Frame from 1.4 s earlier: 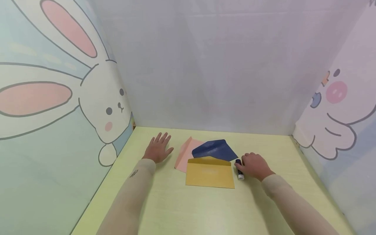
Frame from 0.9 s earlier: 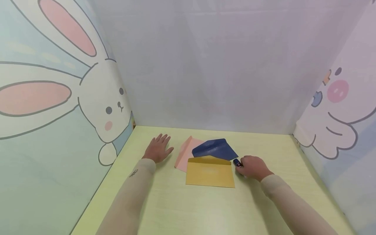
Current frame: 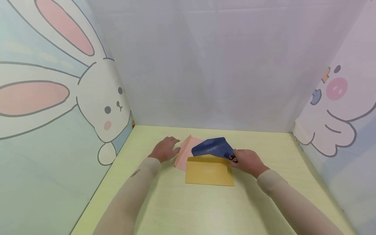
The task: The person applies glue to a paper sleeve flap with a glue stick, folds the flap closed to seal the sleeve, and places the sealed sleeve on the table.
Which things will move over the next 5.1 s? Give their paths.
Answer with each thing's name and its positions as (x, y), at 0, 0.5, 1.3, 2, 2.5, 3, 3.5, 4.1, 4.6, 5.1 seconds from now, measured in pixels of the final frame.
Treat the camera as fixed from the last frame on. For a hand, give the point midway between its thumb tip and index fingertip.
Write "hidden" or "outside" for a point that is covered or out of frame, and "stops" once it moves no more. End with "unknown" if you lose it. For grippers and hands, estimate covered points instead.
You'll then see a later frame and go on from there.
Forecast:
navy and white glue stick: (234, 159) (224, 160) (215, 161) (213, 161) (212, 161) (211, 158) (215, 153) (217, 153) (215, 150) (212, 152)
navy glue stick cap: (228, 156) (217, 157) (208, 159) (207, 159) (206, 157) (205, 155) (204, 153) (179, 137) (170, 143) (163, 147)
left hand: (179, 147) (192, 150) (210, 163) (207, 164) (207, 164) (207, 160) (205, 155) (179, 139) (164, 146) (160, 150)
right hand: (236, 163) (226, 164) (216, 165) (213, 165) (211, 163) (212, 159) (215, 152) (220, 154) (214, 154) (210, 151)

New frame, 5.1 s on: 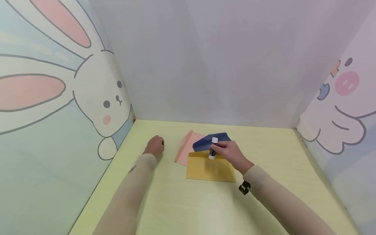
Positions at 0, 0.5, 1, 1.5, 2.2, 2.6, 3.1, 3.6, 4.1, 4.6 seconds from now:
left hand: (161, 145) (177, 136) (210, 157) (210, 159) (212, 158) (212, 156) (211, 156) (208, 157) (210, 154) (209, 153)

